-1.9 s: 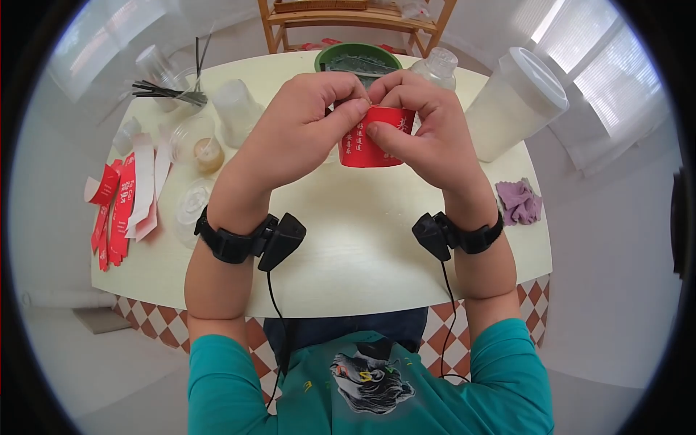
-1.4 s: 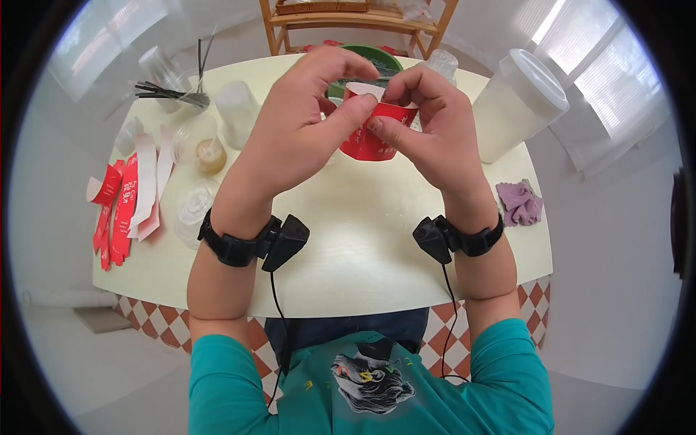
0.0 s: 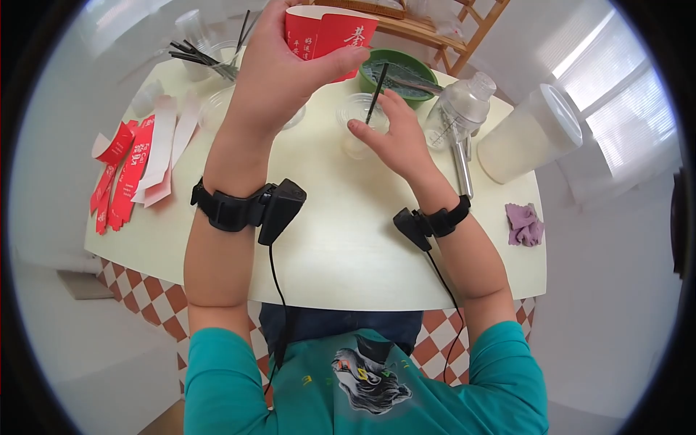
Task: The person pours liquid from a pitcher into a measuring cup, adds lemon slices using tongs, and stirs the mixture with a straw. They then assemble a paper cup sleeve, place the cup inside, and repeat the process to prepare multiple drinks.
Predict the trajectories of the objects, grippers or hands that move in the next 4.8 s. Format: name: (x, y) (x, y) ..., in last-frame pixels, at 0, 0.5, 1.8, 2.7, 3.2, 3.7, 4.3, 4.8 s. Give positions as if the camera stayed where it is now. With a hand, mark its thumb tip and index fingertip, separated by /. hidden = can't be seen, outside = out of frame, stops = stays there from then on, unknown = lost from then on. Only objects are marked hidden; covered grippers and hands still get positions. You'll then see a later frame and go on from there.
red paper cup sleeve: (329, 39) (333, 41) (385, 114) (380, 115) (377, 118) (354, 145) (341, 155) (325, 151)
lidded clear drink cup with black straw: (361, 123) (365, 122) (412, 94) (381, 82) (378, 87) (353, 122) (348, 137) (341, 129)
left hand: (359, 44)/(318, 13) (363, 39)/(332, 5) (417, 144)/(406, 67) (329, 32)/(384, 53) (335, 52)/(378, 58) (334, 89)/(361, 94) (343, 78)/(336, 71) outside
right hand: (347, 130)/(378, 95) (353, 149)/(372, 102) (400, 152)/(433, 59) (400, 132)/(401, 65) (394, 129)/(389, 76) (376, 140)/(355, 111) (370, 157)/(353, 129) (355, 152)/(346, 137)

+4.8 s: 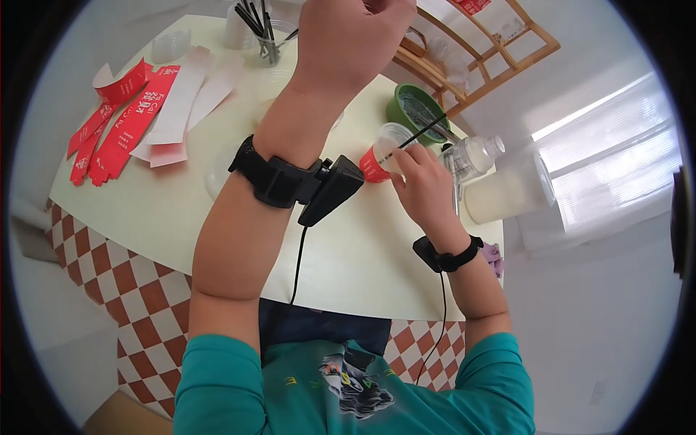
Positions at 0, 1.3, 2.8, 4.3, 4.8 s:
red paper cup sleeve: (373, 166) hidden (373, 84) (379, 85) (379, 85)
lidded clear drink cup with black straw: (387, 151) hidden (372, 72) (386, 74) (386, 74)
empty clear plastic cup: hidden hidden hidden (414, 161) (418, 180)
left hand: outside/(397, 4) outside outside (413, 180)/(430, 137) (421, 209)/(445, 157)
right hand: (398, 175)/(398, 161) (377, 71)/(374, 64) (356, 47)/(367, 30) (420, 171)/(411, 166) (430, 185)/(428, 178)

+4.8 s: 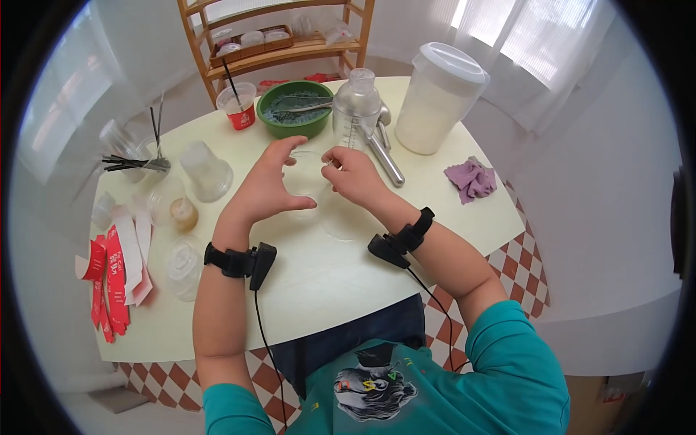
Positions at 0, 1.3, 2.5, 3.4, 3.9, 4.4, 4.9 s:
empty clear plastic cup: (303, 178) (196, 148) hidden hidden hidden hidden hidden
clear measuring shaker cup: (353, 126) (353, 126) (288, 157) (287, 151) (287, 140) (288, 140) (294, 144)
clear domed shaker lid: (358, 92) (358, 92) (294, 102) (343, 136) (338, 141) stops
left hand: (312, 207)/(304, 140) (122, 124)/(124, 113) (304, 168)/(270, 112) (295, 170)/(269, 119) (294, 165)/(265, 110) (298, 162)/(267, 109) (303, 172)/(276, 111)
right hand: (324, 169)/(325, 162) (208, 183)/(206, 182) (275, 141)/(321, 66) (335, 156)/(363, 105) (338, 165)/(353, 117) (448, 92)/(474, 87) (469, 76)/(465, 80)

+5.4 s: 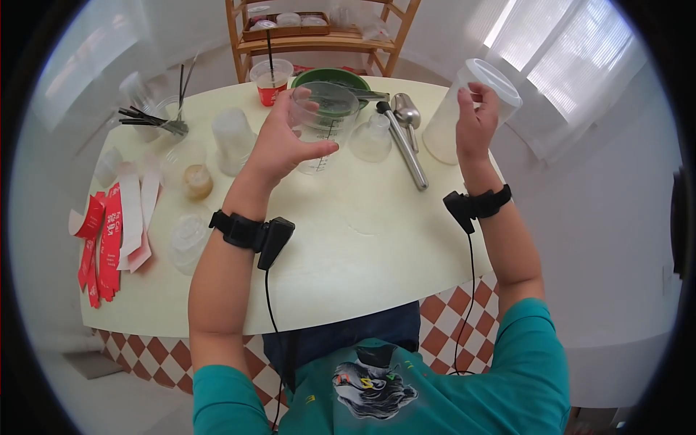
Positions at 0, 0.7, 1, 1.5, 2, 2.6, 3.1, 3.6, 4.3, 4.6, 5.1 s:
clear measuring shaker cup: (323, 126) (322, 151) stops
metal tongs: (364, 95) (344, 95) (340, 96) (350, 60) (320, 121) (306, 162) (297, 171) (305, 179) (309, 175) (311, 158) (304, 178)
clear cup of lemon slices: (191, 173) (191, 173) (191, 173) (188, 172) (189, 162) (245, 189) (248, 195) (253, 193) (248, 193) (239, 192) (249, 198)
pale lemon slice: hidden hidden hidden hidden hidden hidden hidden hidden (258, 193) (240, 181) (262, 191)
left hand: (334, 149)/(309, 93) (333, 182)/(313, 124) (330, 187)/(294, 122) (159, 159)/(154, 164) (161, 144)/(160, 154) (225, 158)/(218, 164) (228, 163)/(221, 167) (235, 166)/(227, 166) (227, 164)/(220, 167) (219, 167)/(214, 175) (230, 166)/(224, 172)
right hand: (459, 91)/(468, 87) (358, 105)/(365, 94) (361, 99)/(367, 94) (375, 81)/(375, 73) (358, 126)/(352, 109) (350, 152)/(336, 142) (338, 163)/(327, 149) (350, 168)/(345, 166) (353, 167)/(345, 158) (350, 154)/(345, 143) (345, 163)/(333, 149)

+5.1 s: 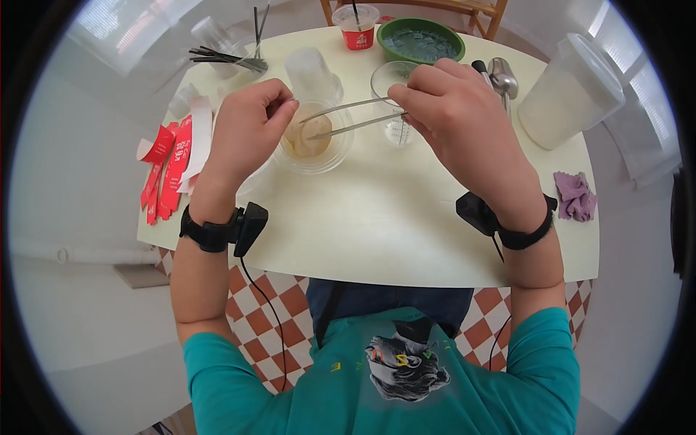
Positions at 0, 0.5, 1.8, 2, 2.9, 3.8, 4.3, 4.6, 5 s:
metal tongs: (350, 117) (352, 117) (455, 50) (469, 61) (453, 52) (443, 55) stops
clear cup of lemon slices: (312, 137) (313, 135) (273, 122) (267, 118) stops
pale lemon slice: (316, 129) (318, 134) (377, 55) (399, 65) hidden hidden hidden hidden hidden
steel muddler with black tip: (499, 118) (499, 118) (499, 118) (499, 118) (499, 118) (499, 118) (490, 100) (504, 96) (569, 67)
left hand: (291, 102)/(285, 107) (291, 103)/(283, 107) (252, 104)/(249, 110) (247, 102)/(245, 108) (252, 86)/(235, 83) (418, 115)/(398, 52) (420, 115)/(394, 51) (419, 115)/(395, 53) (418, 125)/(403, 65)
right hand: (417, 113)/(402, 94) (420, 118)/(404, 101) (528, 70)/(521, 50) (530, 77)/(526, 55) (470, 58)/(479, 58) (503, 99)/(510, 106) (505, 139)/(510, 127) (526, 131)/(534, 124) (631, 117)/(635, 114)

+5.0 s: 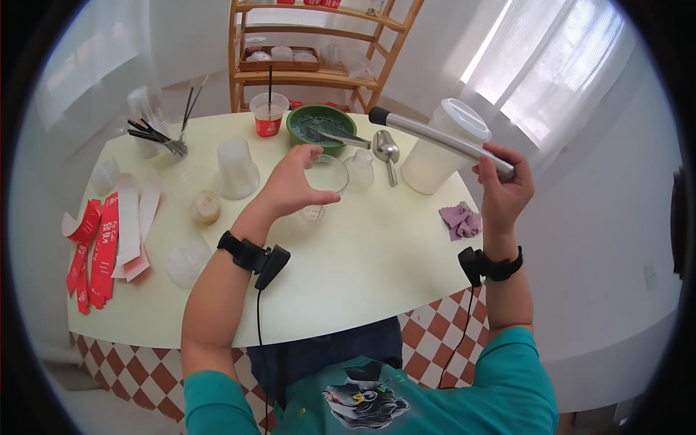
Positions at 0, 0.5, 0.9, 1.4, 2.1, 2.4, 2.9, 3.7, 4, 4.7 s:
steel muddler with black tip: (442, 140) (343, 157) (315, 175) (404, 86) (314, 178) (340, 176) (428, 157) (380, 182) stops
right hand: (487, 154)/(491, 150) (366, 97)/(372, 101) (325, 123)/(335, 116) (491, 29)/(482, 24) (333, 126)/(339, 119) (366, 126)/(381, 129) (473, 143)/(479, 144) (386, 198)/(397, 196) (384, 200)/(397, 195) (463, 150)/(476, 148)

